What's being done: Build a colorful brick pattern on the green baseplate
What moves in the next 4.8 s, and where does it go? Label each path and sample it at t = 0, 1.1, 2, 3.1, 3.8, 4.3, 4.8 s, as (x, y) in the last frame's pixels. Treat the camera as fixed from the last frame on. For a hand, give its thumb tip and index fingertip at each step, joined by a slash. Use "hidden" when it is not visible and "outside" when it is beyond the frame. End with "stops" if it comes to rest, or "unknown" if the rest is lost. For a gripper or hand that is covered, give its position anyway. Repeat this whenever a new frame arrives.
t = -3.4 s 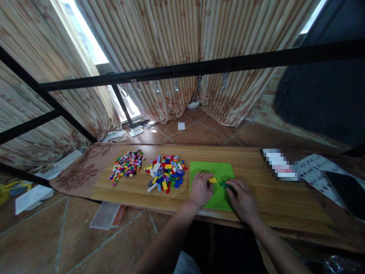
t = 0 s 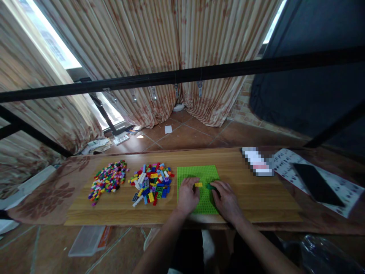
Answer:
yellow brick: (198, 185) (200, 182) (193, 179) (190, 175) (189, 176) (188, 178) (187, 180)
dark green brick: (210, 186) (211, 185) (205, 178) (203, 176) hidden hidden hidden
left hand: (195, 189)/(201, 181) (197, 185)/(203, 179) (189, 181)/(195, 175) (187, 177)/(193, 170) (178, 176)/(183, 168) (178, 178)/(184, 171) (178, 178)/(184, 171)
right hand: (214, 191)/(210, 185) (216, 189)/(211, 184) (207, 180)/(203, 177) (205, 177)/(201, 174) (192, 178)/(189, 176) (190, 183)/(187, 176) (189, 184)/(187, 179)

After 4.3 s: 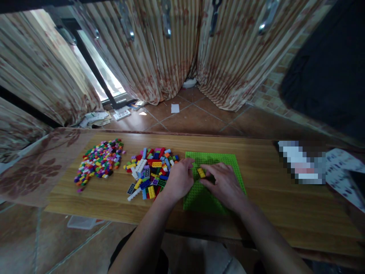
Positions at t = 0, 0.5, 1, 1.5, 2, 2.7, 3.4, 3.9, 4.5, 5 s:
dark green brick: hidden hidden hidden hidden hidden (224, 173) (213, 173) stops
left hand: (188, 171)/(196, 163) (188, 171)/(196, 163) (189, 170)/(196, 163) (195, 172)/(195, 164) (195, 171)/(196, 168) (198, 178)/(203, 169) (202, 180)/(207, 172) (200, 177)/(207, 171) (201, 172)/(210, 171) (208, 173)/(208, 176)
right hand: (203, 179)/(199, 169) (201, 180)/(199, 174) (201, 179)/(199, 173) (201, 179)/(199, 174) (201, 179)/(198, 172) (225, 175)/(220, 168) (215, 175)/(209, 171) (216, 174)/(209, 171) (214, 174)/(207, 173) (212, 173)/(207, 173)

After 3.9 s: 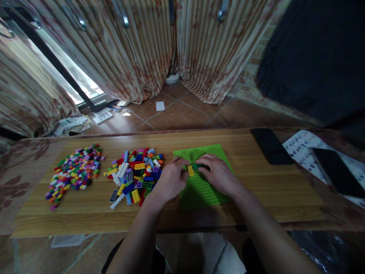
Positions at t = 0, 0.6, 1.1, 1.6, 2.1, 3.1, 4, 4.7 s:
left hand: (185, 173)/(191, 166) (185, 168)/(194, 166) (192, 169)/(193, 171) (190, 169)/(194, 170) (184, 165)/(193, 164) (190, 167)/(193, 170) (183, 162)/(190, 158) (188, 176)/(194, 163)
right hand: (199, 168)/(193, 166) (198, 168)/(192, 168) (196, 168)/(191, 168) (196, 169)/(191, 170) (198, 170)/(192, 166) (197, 169)/(193, 169) (210, 158)/(203, 158) (207, 166)/(204, 167)

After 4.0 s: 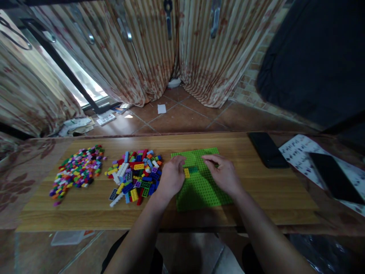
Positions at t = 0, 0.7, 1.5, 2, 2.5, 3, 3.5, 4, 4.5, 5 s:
blue brick: hidden hidden hidden hidden hidden hidden (155, 178) (153, 178) (186, 160) (204, 173)
left hand: (180, 164)/(188, 160) (185, 177)/(192, 165) (184, 178)/(191, 165) (183, 178)/(191, 163) (184, 178)/(191, 162) (177, 165)/(181, 155) (133, 149)/(132, 145) (135, 151)/(135, 147) (149, 154)/(149, 149) (183, 169)/(187, 165)
right hand: (206, 161)/(200, 160) (204, 168)/(201, 169) (205, 167)/(202, 170) (205, 167)/(202, 170) (206, 167)/(202, 169) (195, 164)/(193, 165) (164, 183)/(160, 182) (154, 181)/(152, 178) (188, 165)/(185, 160) (207, 173)/(199, 172)

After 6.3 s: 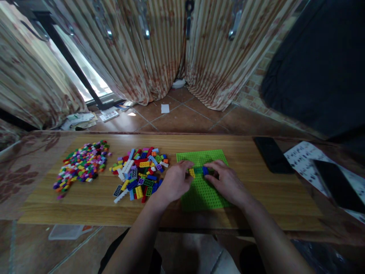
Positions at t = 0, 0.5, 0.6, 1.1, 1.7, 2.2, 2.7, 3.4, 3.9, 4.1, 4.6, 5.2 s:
yellow brick: (192, 173) (192, 173) (192, 173) (192, 173) (192, 173) (192, 173) (192, 173) (185, 171) (189, 173) (189, 173) (188, 172) (184, 167)
left hand: (189, 177)/(195, 167) (188, 179)/(193, 161) (187, 179)/(193, 161) (189, 179)/(194, 158) (189, 178)/(194, 158) (188, 178)/(194, 158) (188, 178)/(194, 158) (183, 175)/(188, 159) (185, 179)/(191, 164) (186, 180)/(190, 164) (184, 180)/(189, 168) (180, 172)/(186, 162)
right hand: (207, 175)/(203, 168) (207, 175)/(201, 170) (206, 175)/(201, 170) (206, 175)/(201, 170) (206, 176)/(201, 169) (207, 177)/(201, 168) (207, 178)/(202, 169) (197, 175)/(192, 166) (198, 173)/(193, 169) (194, 176)/(193, 170) (192, 174)/(192, 171) (196, 166)/(196, 166)

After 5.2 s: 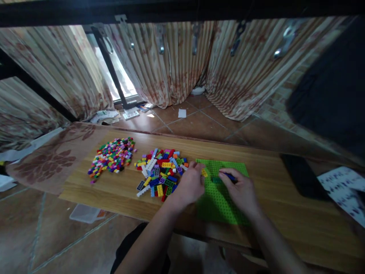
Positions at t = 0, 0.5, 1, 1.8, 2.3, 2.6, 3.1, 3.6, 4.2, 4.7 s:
yellow brick: (204, 173) (189, 159) (217, 174) (237, 186) (232, 182) (232, 181) (226, 178) stops
blue brick: (230, 177) (205, 177) (182, 176) stops
left hand: (201, 177)/(207, 168) (188, 163)/(189, 154) (215, 180)/(219, 173) (213, 183)/(218, 175) (213, 182)/(219, 176) (213, 182)/(220, 177) (213, 181)/(220, 177) (213, 181)/(220, 177) (221, 179)/(223, 178) (220, 179)/(222, 178)
right hand: (219, 174)/(217, 174) (192, 187)/(188, 177) (216, 177)/(214, 173) (237, 187)/(231, 180) (236, 180)/(229, 177) (232, 184)/(227, 180) (228, 180)/(223, 178) (229, 180)/(223, 179) (228, 181)/(223, 179) (226, 177)/(224, 176)

